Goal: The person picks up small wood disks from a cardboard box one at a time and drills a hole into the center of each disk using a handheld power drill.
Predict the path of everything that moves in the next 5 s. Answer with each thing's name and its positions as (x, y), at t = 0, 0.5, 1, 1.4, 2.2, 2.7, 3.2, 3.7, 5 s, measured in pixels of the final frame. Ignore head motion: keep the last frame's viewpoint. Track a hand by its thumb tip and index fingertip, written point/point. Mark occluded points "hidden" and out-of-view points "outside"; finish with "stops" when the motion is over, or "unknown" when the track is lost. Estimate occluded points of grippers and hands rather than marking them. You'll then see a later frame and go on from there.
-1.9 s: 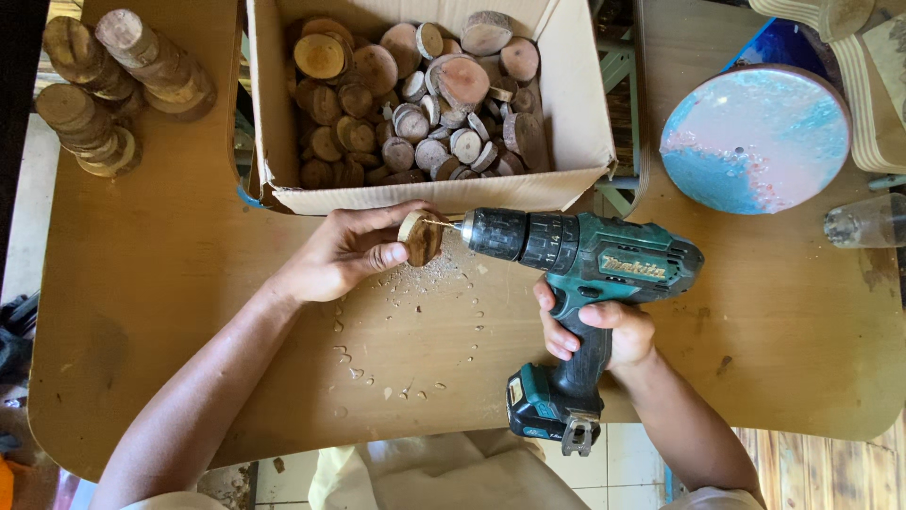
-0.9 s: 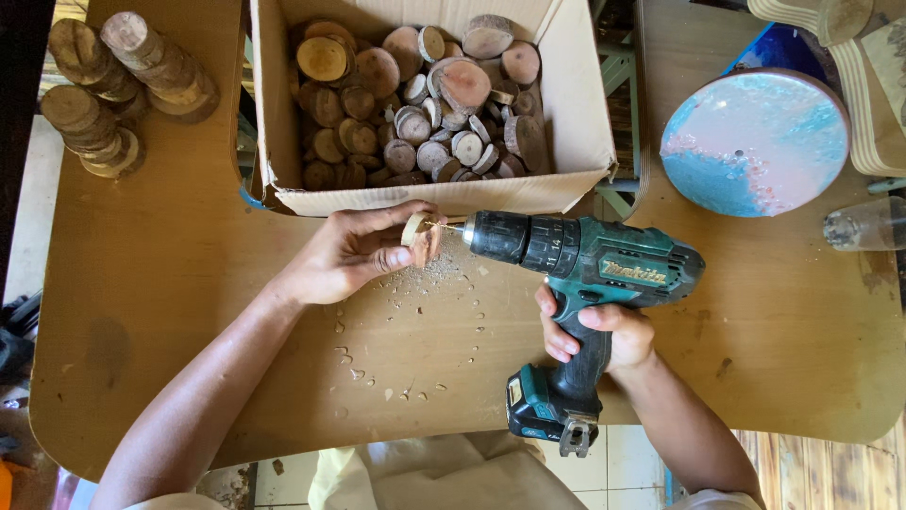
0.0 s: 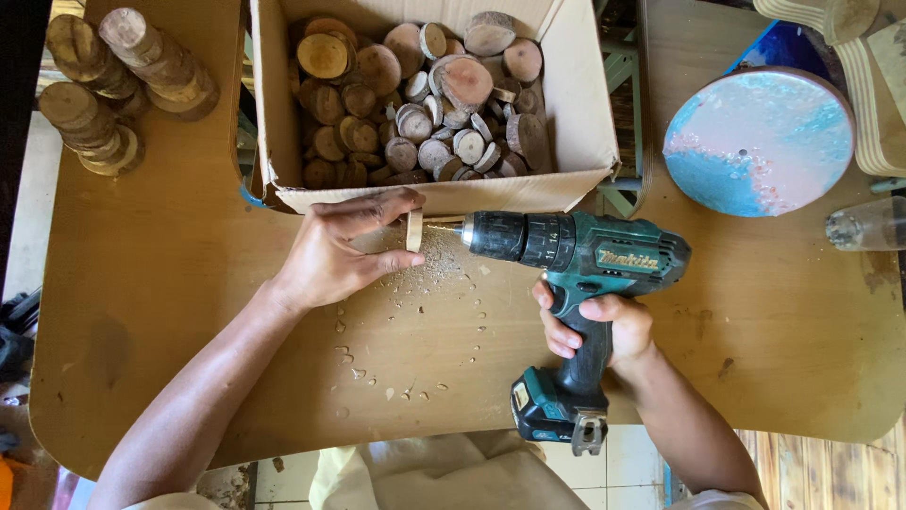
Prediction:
right hand: (592, 312)/(548, 299) (592, 298)/(547, 295) (588, 303)/(550, 297) (587, 304)/(552, 298) (583, 299)/(548, 296) stops

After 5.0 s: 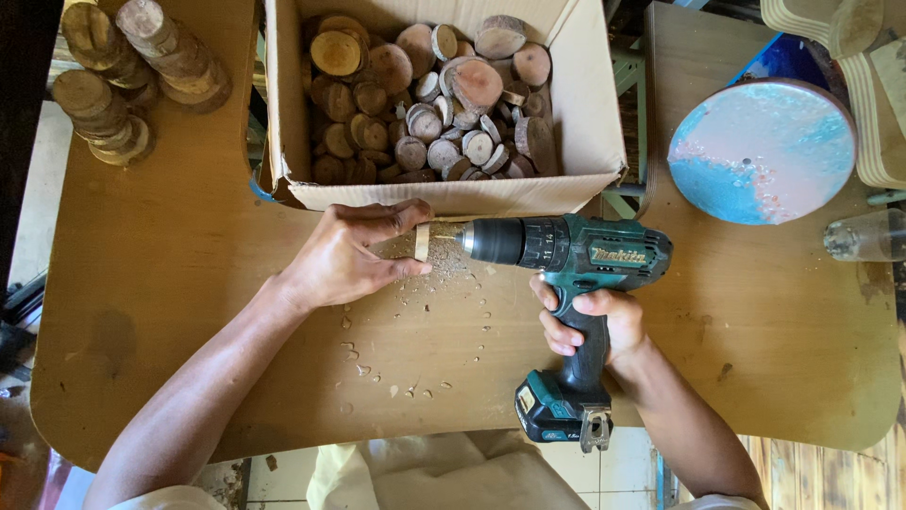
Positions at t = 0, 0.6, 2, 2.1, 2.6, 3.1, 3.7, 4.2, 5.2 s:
right hand: (584, 303)/(550, 299) (586, 299)/(549, 298) (583, 304)/(548, 300) (582, 303)/(549, 299) (581, 302)/(548, 300) (584, 307)/(541, 299) (588, 314)/(531, 308) (598, 311)/(545, 303) (584, 297)/(568, 309)

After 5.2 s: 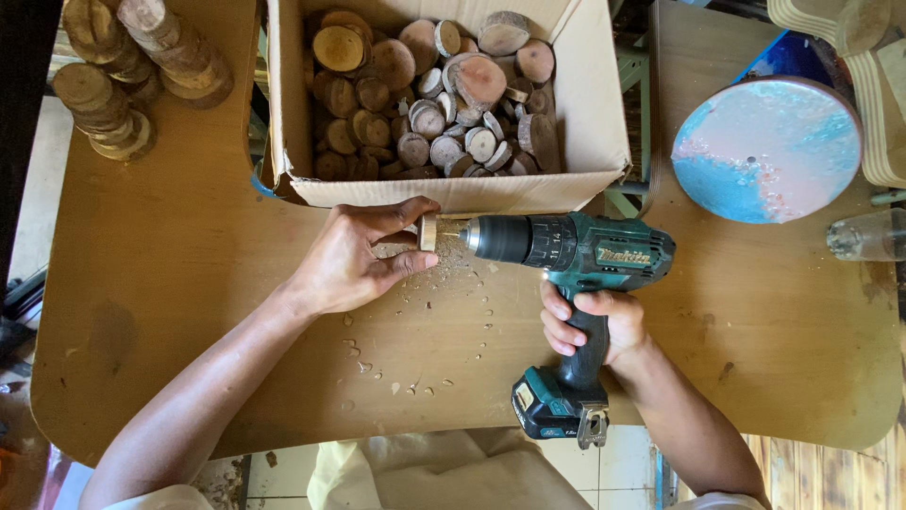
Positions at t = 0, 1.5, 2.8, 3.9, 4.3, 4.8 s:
teal Makita cordless drill: (589, 264) (586, 265) (585, 265) (585, 266) (582, 259) (575, 241)
right hand: (587, 294)/(570, 306) (581, 299)/(554, 299) (579, 303)/(552, 300) (580, 303)/(552, 300) (582, 297)/(553, 295) (576, 277)/(546, 279)

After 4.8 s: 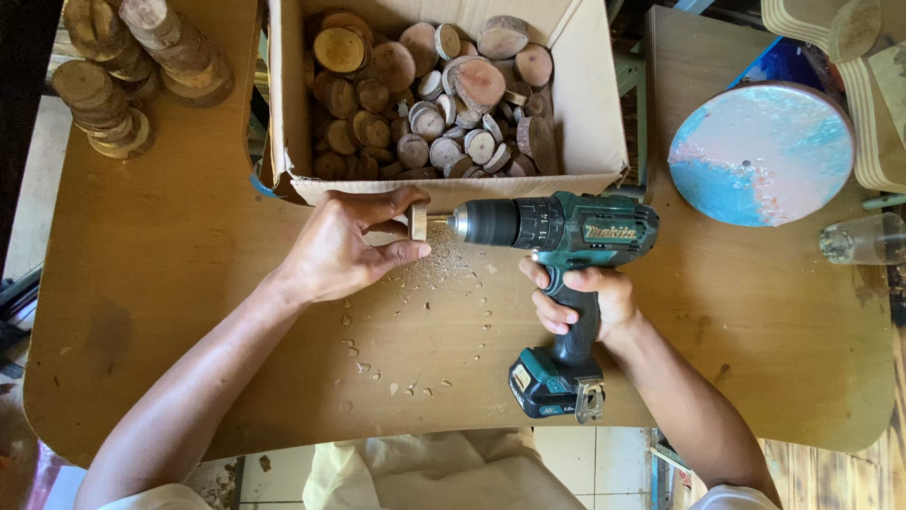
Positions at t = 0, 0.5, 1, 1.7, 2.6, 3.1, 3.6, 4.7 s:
teal Makita cordless drill: (575, 244) (570, 240) (578, 242) (582, 246) (582, 248) (599, 245) (606, 238) (580, 241)
tan wood disk with dark streaks: (418, 221) (424, 220) (428, 216) (437, 222) (438, 223) (413, 207) (403, 198) (360, 181)
left hand: (426, 254)/(431, 200) (433, 251)/(438, 192) (433, 252)/(439, 195) (439, 256)/(447, 199) (443, 257)/(448, 201) (419, 241)/(423, 195) (421, 224)/(406, 195) (381, 219)/(349, 144)
right hand: (576, 279)/(546, 281) (569, 272)/(534, 275) (578, 277)/(543, 276) (579, 281)/(547, 281) (578, 283)/(547, 283) (595, 277)/(562, 277) (607, 279)/(566, 261) (585, 277)/(542, 269)

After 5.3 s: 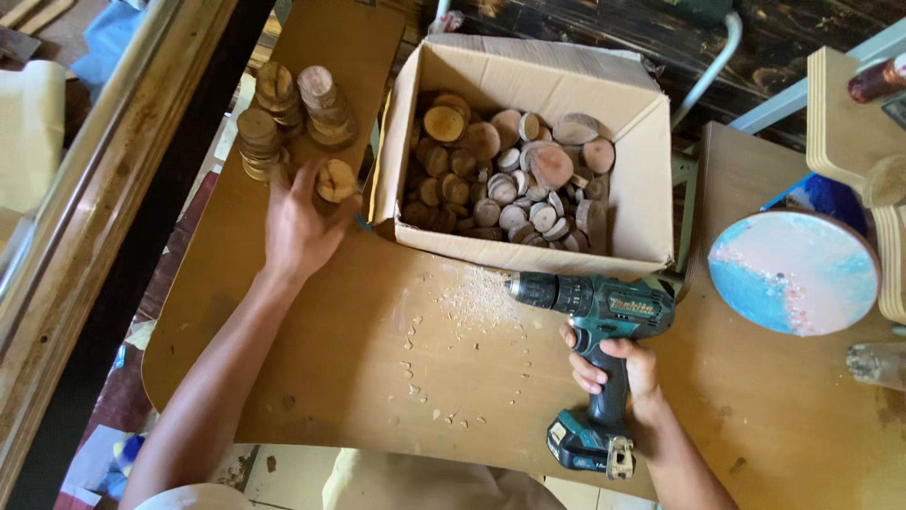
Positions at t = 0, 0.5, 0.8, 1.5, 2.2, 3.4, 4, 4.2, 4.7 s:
teal Makita cordless drill: (603, 312) (603, 311) (601, 311) (598, 311) (592, 312) (604, 311) (636, 330) (634, 332) (628, 336)
tan wood disk with dark streaks: (335, 180) (325, 168) stops
small gray wood disk: (503, 190) (503, 190) (503, 190) (503, 190) (500, 187) (522, 207) (490, 265) (492, 270) (494, 274)
left hand: (355, 200)/(325, 159) (350, 186)/(300, 168) (346, 182)/(297, 176) (446, 180)/(439, 147) (509, 189)/(507, 172) (523, 213)/(525, 198) (494, 279)/(488, 263) (497, 281)/(491, 268) (500, 288)/(493, 278)
right hand: (610, 348)/(575, 335) (609, 345)/(576, 339) (609, 346)/(575, 340) (601, 349)/(565, 342) (601, 349)/(559, 344) (611, 347)/(571, 338) (629, 373)/(594, 351) (624, 375)/(591, 351) (621, 370)/(579, 351)

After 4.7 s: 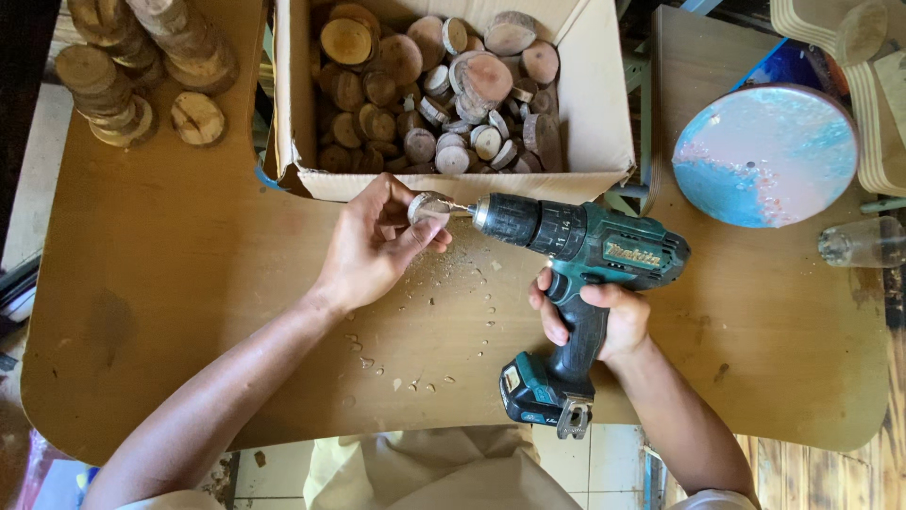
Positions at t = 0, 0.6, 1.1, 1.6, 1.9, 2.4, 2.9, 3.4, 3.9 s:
teal Makita cordless drill: (595, 258) (606, 268) (606, 270) (608, 271) (608, 272) (609, 272) (605, 267) (602, 268) (599, 258)
left hand: (438, 226)/(429, 216) (434, 243)/(443, 202) (429, 247)/(451, 198) (422, 231)/(457, 196) (425, 233)/(456, 194) (429, 243)/(449, 199) stops
right hand: (591, 297)/(543, 285) (596, 318)/(550, 293) (595, 326)/(551, 300) (595, 326)/(553, 300) (597, 326)/(552, 300) (599, 326)/(554, 302) (599, 324)/(551, 297) (594, 320)/(547, 307) (593, 299)/(553, 292)

